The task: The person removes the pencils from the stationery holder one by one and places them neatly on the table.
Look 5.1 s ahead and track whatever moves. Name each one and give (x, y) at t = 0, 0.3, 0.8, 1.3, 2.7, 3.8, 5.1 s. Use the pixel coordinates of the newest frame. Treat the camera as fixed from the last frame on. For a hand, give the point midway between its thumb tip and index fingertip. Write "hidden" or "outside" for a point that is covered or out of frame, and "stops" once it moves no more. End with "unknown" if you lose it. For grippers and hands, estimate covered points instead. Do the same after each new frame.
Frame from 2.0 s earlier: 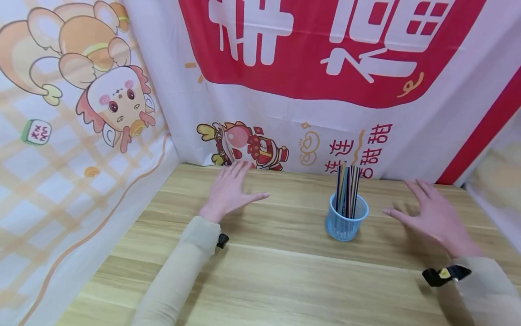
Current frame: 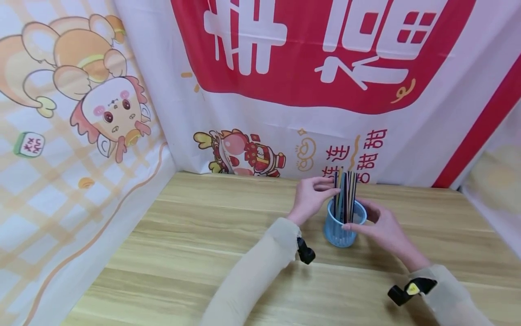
black striped pencil: (335, 193) (335, 194) (333, 192) (325, 180) (304, 216) (303, 225) (303, 228)
left hand: (333, 184) (332, 186) (331, 183) (318, 163) (301, 193) (300, 205) (322, 185)

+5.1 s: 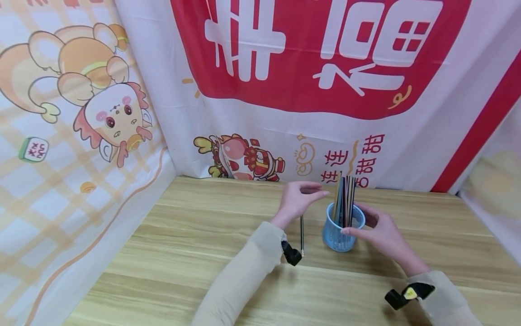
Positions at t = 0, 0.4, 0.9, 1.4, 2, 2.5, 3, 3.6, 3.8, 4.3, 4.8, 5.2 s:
yellow pencil: (337, 199) (337, 199) (337, 201) (337, 201) (338, 194) (333, 184) (317, 167) (301, 177) (298, 188) (295, 209) (295, 221) (294, 226)
left hand: (321, 189) (333, 192) (334, 193) (333, 194) (334, 190) (329, 176) (311, 158) (298, 166) (295, 172) (293, 193) (292, 206) (292, 210)

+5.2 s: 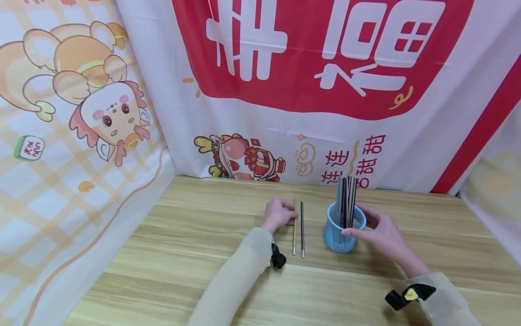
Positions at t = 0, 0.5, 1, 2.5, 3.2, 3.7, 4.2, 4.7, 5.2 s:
teal pencil: (339, 200) (339, 200) (339, 200) (339, 200) (340, 201) (339, 201) (338, 201) (335, 192) (331, 185)
left hand: (293, 211) (293, 212) (293, 213) (322, 191) (336, 195) (335, 195) (334, 194) (329, 183) (325, 173)

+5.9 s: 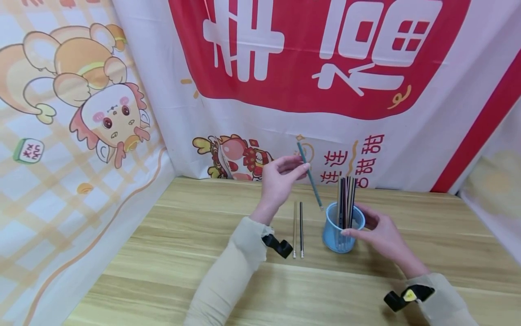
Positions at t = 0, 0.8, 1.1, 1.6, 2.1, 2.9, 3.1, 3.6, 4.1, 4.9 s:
teal pencil: (310, 176) (285, 189) (282, 203) (286, 220) (285, 227) (286, 229) (286, 230) (286, 215) stops
left hand: (302, 161) (281, 172) (280, 183) (284, 200) (284, 208) (284, 210) (284, 209) (292, 190) (313, 185) (333, 190)

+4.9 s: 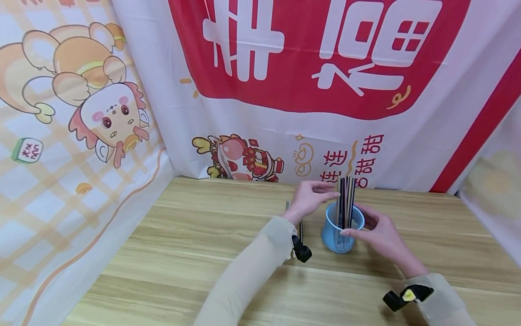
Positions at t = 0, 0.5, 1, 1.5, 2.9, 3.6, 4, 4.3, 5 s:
tan pencil: hidden hidden (338, 201) (337, 198) (314, 177) (290, 175) (283, 191) (279, 207) (274, 224)
left hand: (333, 189) (337, 190) (335, 190) (333, 190) (306, 156) (285, 154) (282, 169) (279, 183) (274, 203)

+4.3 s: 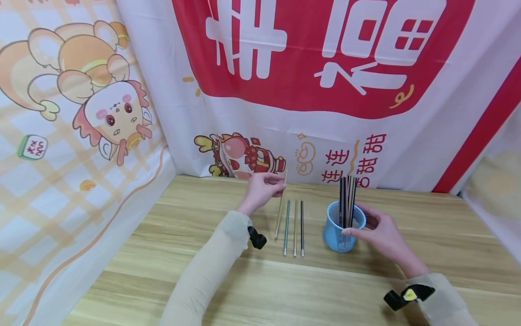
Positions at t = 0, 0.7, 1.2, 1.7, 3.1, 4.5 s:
tan pencil: (281, 205) (276, 222) (276, 226) (276, 227) (278, 217) (278, 217)
left hand: (281, 181) (275, 202) (277, 205) (277, 205) (300, 185) (337, 192)

